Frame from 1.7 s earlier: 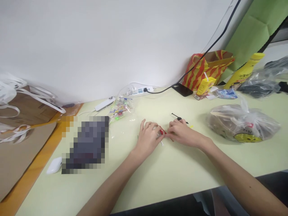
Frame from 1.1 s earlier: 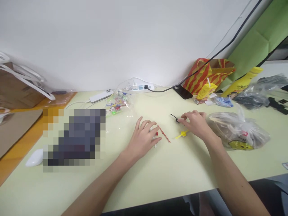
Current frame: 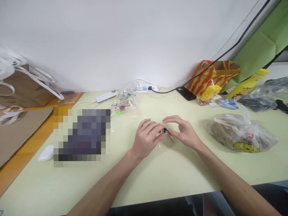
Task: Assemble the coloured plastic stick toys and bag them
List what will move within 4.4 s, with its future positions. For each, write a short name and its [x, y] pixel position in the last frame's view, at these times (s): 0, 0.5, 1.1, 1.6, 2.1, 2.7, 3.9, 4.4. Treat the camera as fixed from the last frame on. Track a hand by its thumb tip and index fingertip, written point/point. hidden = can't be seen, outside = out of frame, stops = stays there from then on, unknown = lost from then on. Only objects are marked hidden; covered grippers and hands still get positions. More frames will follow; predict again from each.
black plastic arrow stick: [166, 130] [162, 126] [165, 126] [163, 127] [163, 126] [162, 126] [162, 127] [163, 130]
right hand: [166, 130]/[164, 124] [165, 131]/[163, 133] [166, 133]/[166, 134] [166, 131]/[164, 132] [166, 130]/[164, 130] [167, 130]/[164, 133] [165, 130]/[165, 134] [166, 132]/[167, 136]

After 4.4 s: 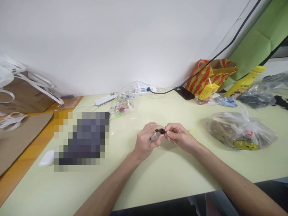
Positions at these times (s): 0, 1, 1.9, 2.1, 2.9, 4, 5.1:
black plastic arrow stick: [162, 131] [164, 132] [164, 127] [164, 126] [174, 128] [173, 140] [173, 140]
yellow plastic arrow stick: [191, 130] [191, 130] [191, 130] [191, 130] [191, 130] [184, 133] [179, 139]
suction cup with black hub: [161, 131] [163, 134] [163, 130] [160, 131] [171, 129] hidden hidden
left hand: [164, 135]/[165, 132] [162, 135]/[164, 135] [162, 131]/[164, 130] [160, 131]/[161, 130] [172, 132]/[170, 129] [172, 138]/[174, 131] [177, 140]/[175, 132]
right hand: [165, 132]/[166, 137] [166, 132]/[171, 138] [166, 130]/[174, 136] [169, 127]/[176, 132] [178, 128]/[179, 132] [185, 136]/[185, 138] [182, 137]/[177, 140]

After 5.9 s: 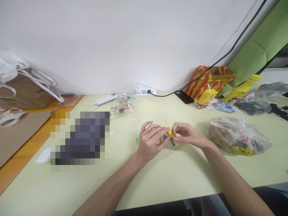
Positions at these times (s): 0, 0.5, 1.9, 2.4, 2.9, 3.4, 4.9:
yellow plastic arrow stick: [171, 133] [169, 131] [171, 134] [177, 137] [182, 137] [186, 135] [175, 134]
suction cup with yellow hub: [170, 133] [167, 131] [167, 134] [172, 136] [175, 135] [175, 128] hidden
left hand: [168, 135]/[170, 132] [167, 134]/[168, 130] [169, 136]/[167, 136] [173, 139]/[170, 138] [173, 138]/[170, 135] [182, 135]/[174, 129] [140, 146]/[142, 137]
right hand: [174, 141]/[176, 138] [169, 138]/[170, 141] [171, 136]/[176, 143] [178, 138]/[182, 144] [192, 141]/[199, 147] [184, 135]/[190, 143] [148, 141]/[150, 142]

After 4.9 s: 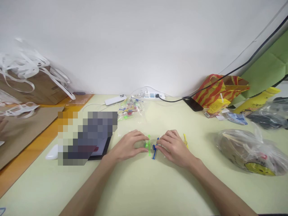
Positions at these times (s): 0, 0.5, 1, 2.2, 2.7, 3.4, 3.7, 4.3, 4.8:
green plastic arrow stick: [149, 145] [149, 145] [150, 148] [145, 144] [152, 145] [151, 138] [153, 139] [156, 146] [153, 145]
suction cup with green hub: [146, 145] [144, 143] [139, 134] [136, 131] [149, 141] [149, 139] [150, 140] [153, 144] [151, 143]
left hand: [148, 151]/[150, 141] [146, 146]/[148, 142] [143, 138]/[143, 133] [139, 132]/[139, 129] [153, 145]/[153, 139] [152, 144]/[152, 139] [154, 145]/[152, 139] [156, 151]/[151, 143] [155, 150]/[150, 142]
right hand: [157, 147]/[158, 148] [159, 145]/[159, 148] [153, 141]/[154, 147] [154, 138]/[148, 141] [159, 139]/[154, 141] [153, 138]/[154, 134] [154, 135]/[152, 140] [155, 140]/[155, 143] [152, 140]/[154, 145]

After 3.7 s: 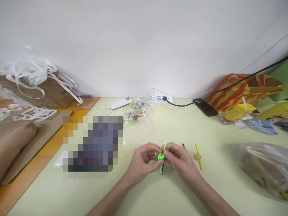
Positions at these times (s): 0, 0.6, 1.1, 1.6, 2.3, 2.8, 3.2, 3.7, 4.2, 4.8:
green plastic arrow stick: [163, 157] [169, 172] [165, 169] [148, 158] [150, 158] [151, 160] [152, 163] [155, 168] stops
blue plastic arrow stick: [162, 167] [162, 167] [162, 167] [162, 167] [167, 162] [164, 159] [163, 159] [161, 151] stops
suction cup with green hub: [160, 157] [164, 163] [161, 161] [148, 149] [146, 152] [147, 154] [147, 155] stops
suction cup with blue hub: [163, 159] [163, 159] [163, 159] [163, 159] [163, 159] [163, 158] [161, 157] [156, 147] [160, 152] [160, 152]
left hand: [164, 163]/[162, 154] [166, 170]/[161, 158] [166, 168]/[159, 157] [150, 150]/[149, 145] [151, 155]/[147, 151] [165, 166]/[164, 159] [161, 161]/[162, 159] [157, 152]/[158, 147] [160, 157]/[161, 151] [160, 157]/[161, 151]
right hand: [164, 151]/[162, 154] [165, 158]/[165, 159] [161, 157]/[163, 160] [170, 152]/[171, 156] [170, 157]/[168, 161] [168, 157]/[164, 158] [166, 159]/[167, 164] [167, 156]/[165, 159] [166, 155]/[163, 156] [167, 156]/[162, 155]

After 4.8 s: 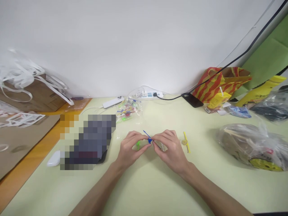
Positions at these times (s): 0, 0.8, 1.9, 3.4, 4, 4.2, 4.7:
blue plastic arrow stick: [149, 137] [148, 138] [153, 145] [144, 144] stops
suction cup with blue hub: [149, 141] [148, 140] [151, 144] [142, 142] [143, 142] hidden hidden
suction cup with white hub: hidden hidden hidden [158, 141] [159, 137] [154, 145] [151, 145]
left hand: [149, 144]/[149, 139] [148, 143]/[147, 140] [151, 148]/[151, 143] [143, 144]/[144, 142] [148, 145]/[150, 134] [153, 149]/[157, 140] [153, 148]/[155, 142]
right hand: [154, 142]/[150, 142] [151, 144]/[151, 144] [152, 144]/[154, 145] [159, 141]/[158, 143] [160, 135]/[161, 136] [156, 143]/[156, 143] [164, 144]/[164, 148]

